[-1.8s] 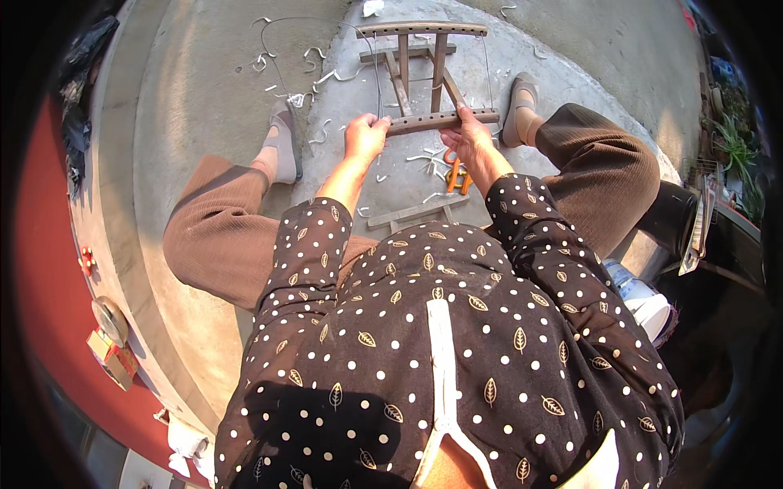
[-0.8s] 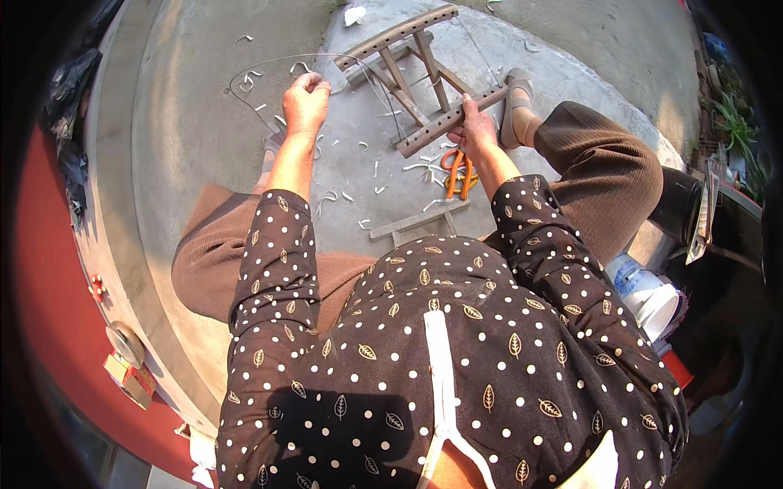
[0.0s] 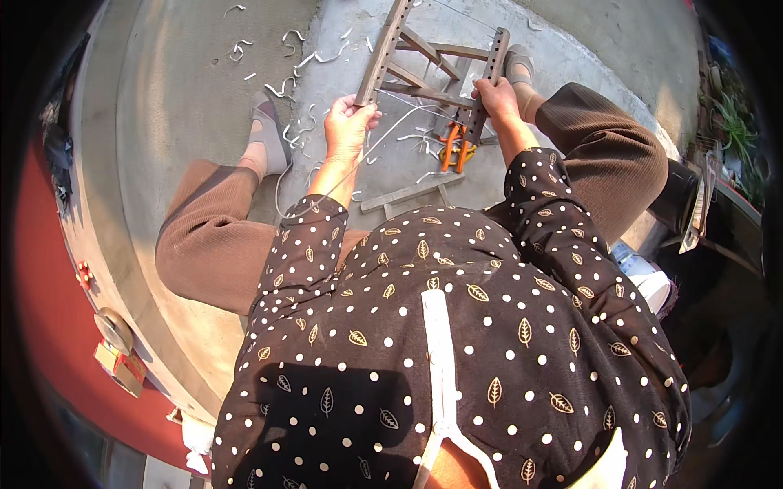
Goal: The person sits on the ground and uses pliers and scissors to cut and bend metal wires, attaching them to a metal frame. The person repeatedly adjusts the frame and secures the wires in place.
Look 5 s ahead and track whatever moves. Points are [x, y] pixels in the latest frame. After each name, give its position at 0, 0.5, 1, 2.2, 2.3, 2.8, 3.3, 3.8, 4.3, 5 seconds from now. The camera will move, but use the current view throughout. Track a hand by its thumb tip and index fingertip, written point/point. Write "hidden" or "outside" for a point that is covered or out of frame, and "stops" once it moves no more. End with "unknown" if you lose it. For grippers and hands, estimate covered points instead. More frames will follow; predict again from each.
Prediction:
folding stool frame with drilled rails: [434, 66] [434, 68] [433, 71] [431, 71] [431, 70] [431, 69] [431, 68] [401, 30] [406, 35] [406, 35]
long thin metal wire: [365, 156] [351, 145] [356, 154] [347, 147] [346, 145] [343, 145] [340, 140] [317, 128] [319, 128] [327, 128]
left hand: [374, 107]/[364, 100] [352, 86]/[378, 81] [354, 84]/[378, 82] [380, 92]/[372, 87] [379, 91]/[373, 89] [379, 91]/[369, 88] [374, 87]/[361, 76] [348, 63]/[348, 65] [349, 132]/[327, 131] [316, 185]/[313, 158]
right hand: [477, 82]/[480, 86] [475, 79]/[484, 83] [474, 79]/[485, 83] [471, 79]/[483, 84] [471, 80]/[483, 85] [470, 79]/[483, 83] [457, 88]/[462, 98] [446, 27]/[452, 36] [458, 122]/[457, 124] [436, 100]/[434, 111]

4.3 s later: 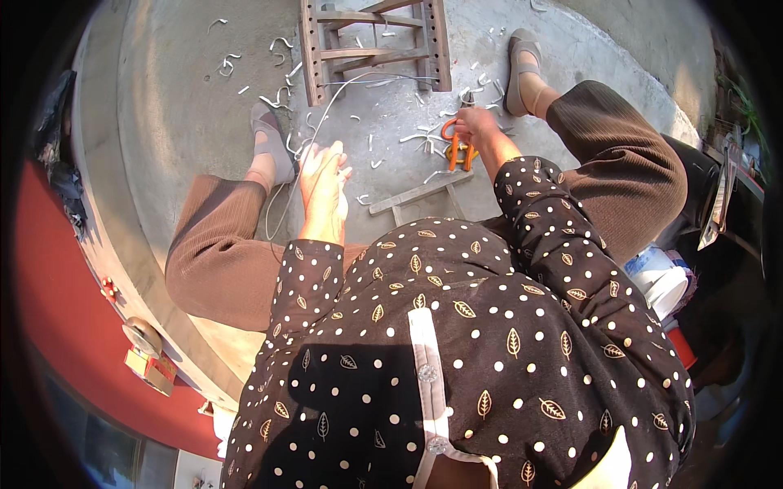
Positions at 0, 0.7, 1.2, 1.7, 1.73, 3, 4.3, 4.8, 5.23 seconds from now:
folding stool frame with drilled rails: [373, 39] [373, 39] [373, 39] [361, 50] [359, 53] [358, 55] [359, 58] [361, 52] [357, 61]
orange-handled pliers: [462, 147] [462, 147] [462, 147] [462, 147] [462, 147] [462, 147] [457, 131] [490, 91] [349, 214]
long thin metal wire: [308, 144] [305, 143] [391, 161] [410, 164] [411, 165] [423, 177] [411, 190] [416, 181] [378, 201]
left hand: [337, 146]/[318, 143] [306, 211]/[299, 186] [364, 241]/[361, 237] [390, 185]/[373, 164] [385, 176]/[368, 159] [338, 119]/[325, 115] [335, 120]/[322, 115] [342, 96]/[296, 82] [319, 139]/[335, 143]
right hand: [459, 115]/[459, 116] [430, 97]/[430, 108] [405, 73]/[397, 75] [401, 117]/[417, 105] [401, 118]/[417, 107] [424, 106]/[432, 103] [449, 141]/[461, 148] [483, 90]/[490, 96] [385, 223]/[398, 210]

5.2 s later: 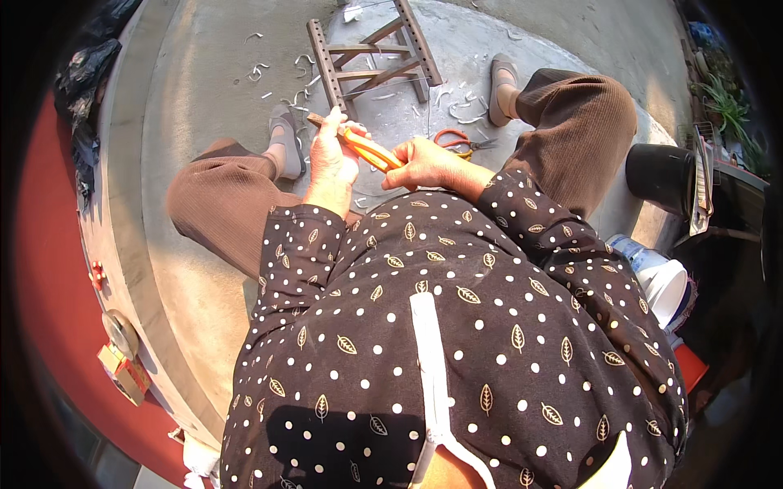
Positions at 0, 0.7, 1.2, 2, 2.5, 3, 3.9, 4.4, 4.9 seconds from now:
orange-handled pliers: [357, 142] [396, 128] [375, 82] [362, 77] [355, 73] [346, 73] [337, 72] [344, 70] [353, 65]
left hand: [338, 109]/[349, 118] [328, 109]/[326, 116] [335, 107]/[330, 107] [335, 108]/[330, 108] [336, 106]/[332, 107] [338, 106]/[332, 107] [337, 107]/[331, 108] [340, 110]/[339, 110] [340, 111]/[338, 111]
right hand: [385, 184]/[397, 179] [396, 154]/[406, 154] [378, 154]/[383, 157] [374, 160]/[376, 154] [382, 160]/[383, 157] [377, 161]/[380, 156] [371, 160]/[373, 157] [358, 146]/[363, 154] [379, 159]/[379, 153]

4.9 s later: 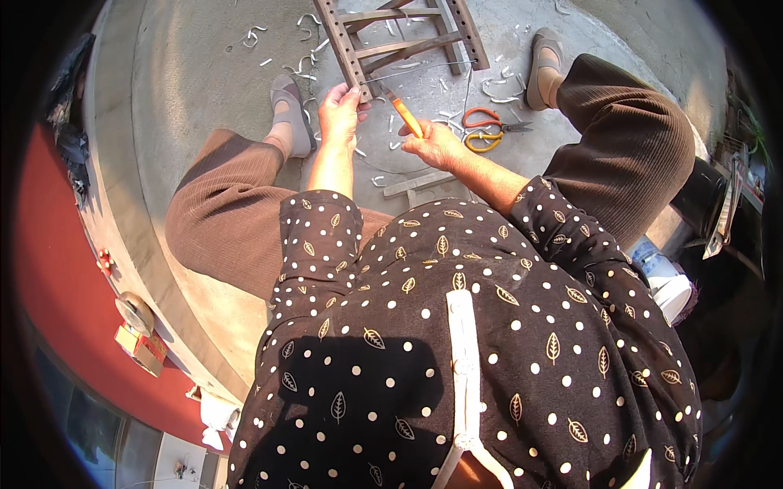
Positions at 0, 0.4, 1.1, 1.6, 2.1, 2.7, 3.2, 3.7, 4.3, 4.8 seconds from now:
folding stool frame with drilled rails: [399, 34] [400, 34] [401, 33] [400, 31] [404, 34] [396, 37] [400, 38] [403, 38] [404, 26] [409, 20]
orange-handled pliers: [403, 111] [400, 113] [398, 114] [393, 114] [413, 101] [437, 122] [414, 114] [422, 110] [430, 108] [428, 105]
left hand: [357, 86]/[354, 84] [359, 86]/[353, 83] [359, 85]/[356, 81] [358, 85]/[358, 83] [364, 86]/[363, 81] [369, 92]/[366, 86] [371, 92]/[370, 86] [374, 91]/[375, 86] [384, 83]/[383, 87] [390, 80]/[384, 81]
right hand: [404, 147]/[403, 136] [401, 149]/[401, 137] [403, 152]/[405, 140] [396, 149]/[403, 144] [418, 132]/[426, 126] [446, 156]/[445, 154] [426, 152]/[424, 144] [435, 143]/[436, 136] [442, 138]/[442, 134] [443, 134]/[444, 133]

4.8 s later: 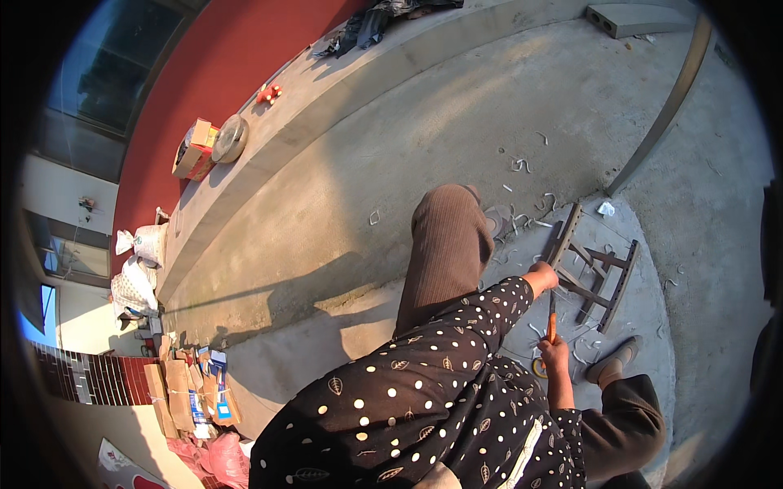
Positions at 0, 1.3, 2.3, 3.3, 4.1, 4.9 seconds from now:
orange-handled pliers: [552, 322] [548, 325] [546, 317] [546, 317] [539, 317] [531, 323]
left hand: [549, 287]/[544, 283] [546, 283]/[546, 282] [561, 260]/[548, 268] [561, 260]/[553, 269] [560, 260]/[553, 271] [562, 263]/[547, 276]
right hand: [540, 344]/[541, 344] [539, 346]/[541, 345] [538, 341]/[543, 334] [539, 342]/[544, 336] [527, 341]/[532, 335] [529, 333]/[516, 324]

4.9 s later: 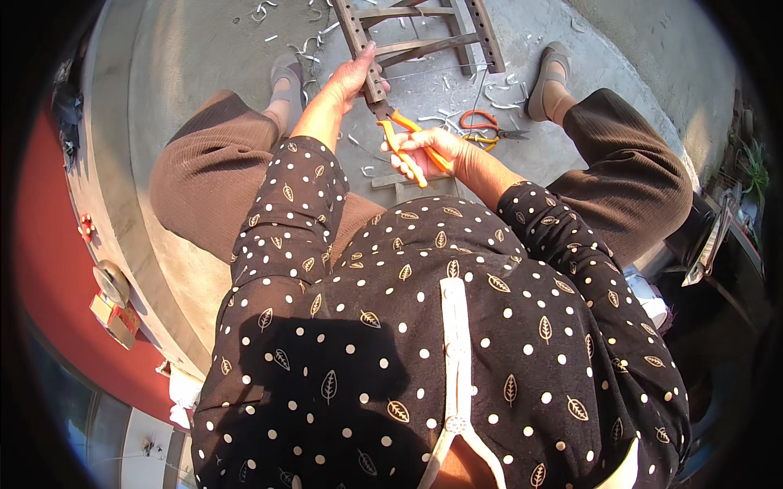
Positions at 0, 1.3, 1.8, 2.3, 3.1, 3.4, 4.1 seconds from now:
folding stool frame with drilled rails: [416, 31] [439, 18] [451, 19] stops
orange-handled pliers: [401, 133] [484, 142] [492, 121] [499, 115] stops
long thin metal wire: [478, 95] [497, 80] [508, 82] [514, 77] hidden hidden hidden
left hand: [375, 45]/[380, 68] [463, 31]/[462, 49] [487, 37]/[476, 48] [498, 39]/[485, 52] stops
right hand: [409, 144]/[388, 150] [494, 178]/[496, 149] [495, 162]/[499, 140] [498, 157]/[502, 131] [502, 158]/[507, 129] stops

